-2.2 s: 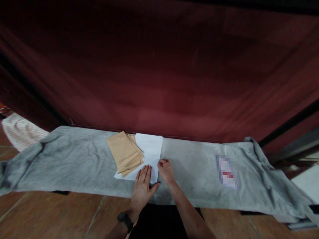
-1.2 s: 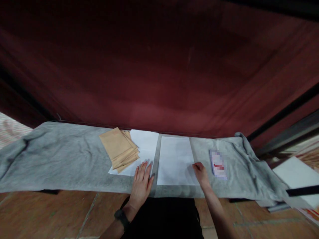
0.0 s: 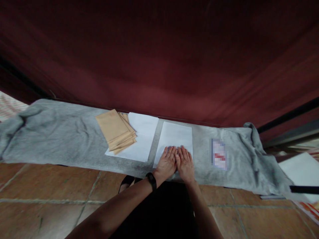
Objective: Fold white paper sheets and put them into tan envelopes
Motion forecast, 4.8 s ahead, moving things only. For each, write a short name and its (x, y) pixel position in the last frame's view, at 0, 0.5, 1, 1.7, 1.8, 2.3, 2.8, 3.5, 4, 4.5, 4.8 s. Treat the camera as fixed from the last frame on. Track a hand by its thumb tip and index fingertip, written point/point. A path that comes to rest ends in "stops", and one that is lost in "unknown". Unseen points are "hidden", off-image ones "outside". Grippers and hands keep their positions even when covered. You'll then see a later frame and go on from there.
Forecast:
left hand: (178, 162)/(179, 152) (172, 161)/(169, 149) (176, 143)/(178, 134) (170, 134)/(166, 127) (170, 134)/(166, 127) (172, 135)/(169, 127) (175, 137)/(171, 129) (173, 152)/(174, 142) (168, 163)/(165, 150) (170, 168)/(171, 155) (181, 178)/(182, 163)
right hand: (178, 157)/(178, 149) (183, 160)/(187, 150) (180, 141)/(179, 135) (184, 132)/(187, 127) (179, 131)/(181, 126) (174, 134)/(174, 127) (177, 135)/(178, 128) (178, 158)/(180, 147) (184, 166)/(188, 156) (189, 167)/(193, 157) (180, 168)/(180, 157)

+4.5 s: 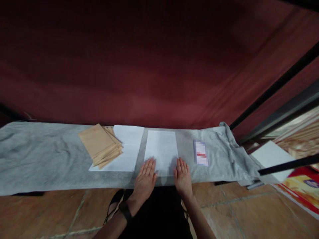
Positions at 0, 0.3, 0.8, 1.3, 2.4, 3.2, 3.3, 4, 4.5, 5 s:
left hand: (156, 174)/(156, 161) (168, 181)/(168, 167) (164, 186)/(163, 169) (163, 186)/(164, 170) (162, 181)/(164, 168) (161, 182)/(163, 167) (161, 182)/(163, 167) (161, 183)/(164, 168) (162, 172)/(163, 163) (160, 147)/(160, 139)
right hand: (174, 170)/(177, 159) (165, 172)/(165, 161) (171, 174)/(173, 163) (172, 173)/(174, 162) (171, 171)/(174, 161) (172, 171)/(174, 161) (172, 172)/(174, 161) (172, 172)/(174, 161) (172, 169)/(172, 160) (163, 146)/(164, 140)

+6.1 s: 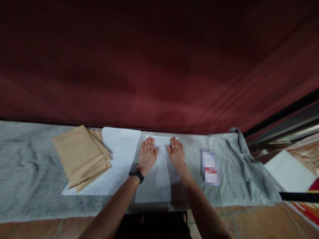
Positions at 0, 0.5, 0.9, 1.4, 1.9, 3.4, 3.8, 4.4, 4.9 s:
left hand: (157, 149)/(153, 138) (160, 176)/(163, 161) (162, 188)/(164, 173) (162, 192)/(164, 177) (161, 190)/(163, 175) (160, 154)/(158, 144) (157, 149)/(153, 140) (161, 144)/(159, 136) (157, 144)/(152, 136)
right hand: (168, 147)/(171, 139) (164, 174)/(164, 161) (168, 183)/(171, 169) (176, 185)/(181, 170) (164, 188)/(165, 173) (166, 157)/(169, 148) (170, 153)/(174, 144) (165, 144)/(167, 137) (172, 145)/(176, 138)

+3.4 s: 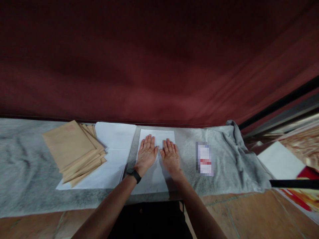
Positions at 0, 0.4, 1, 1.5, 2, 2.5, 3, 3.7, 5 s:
left hand: (156, 148)/(153, 138) (153, 143)/(149, 135) (156, 138)/(154, 130) (152, 138)/(147, 130) (158, 162)/(159, 150) (153, 171)/(151, 157) (158, 177)/(160, 165) (152, 183)/(155, 170) (148, 196)/(149, 180)
right hand: (162, 151)/(164, 141) (166, 146)/(170, 138) (160, 138)/(163, 131) (167, 139)/(172, 132) (163, 160)/(164, 150) (169, 166)/(173, 154) (171, 171)/(175, 158) (170, 180)/(173, 167) (171, 185)/(175, 172)

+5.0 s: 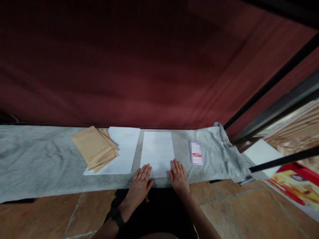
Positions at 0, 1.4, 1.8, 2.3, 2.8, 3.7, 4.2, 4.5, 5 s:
left hand: (152, 180)/(152, 168) (141, 181)/(151, 172) (145, 185)/(152, 175) (139, 179)/(145, 163) (142, 170)/(147, 163) (143, 163)/(143, 162) (143, 160)/(143, 159) (143, 159)/(142, 156) (144, 159)/(142, 154)
right hand: (169, 172)/(172, 162) (181, 175)/(172, 165) (182, 179)/(175, 169) (179, 175)/(172, 168) (177, 173)/(173, 170) (175, 159)/(172, 157) (174, 157)/(173, 158) (174, 157)/(173, 156) (174, 157)/(174, 153)

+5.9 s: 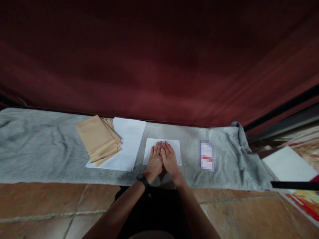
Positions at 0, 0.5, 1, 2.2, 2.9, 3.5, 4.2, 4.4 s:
left hand: (162, 157)/(165, 145) (160, 154)/(159, 144) (157, 155)/(154, 145) (159, 172)/(155, 158) (171, 154)/(170, 143) (162, 152)/(159, 141) (168, 175)/(170, 162) (167, 175)/(171, 163)
right hand: (163, 151)/(161, 145) (165, 152)/(167, 143) (176, 154)/(179, 146) (173, 166)/(176, 155) (173, 165)/(176, 154) (172, 165)/(176, 154) (168, 154)/(164, 146) (169, 149)/(168, 141)

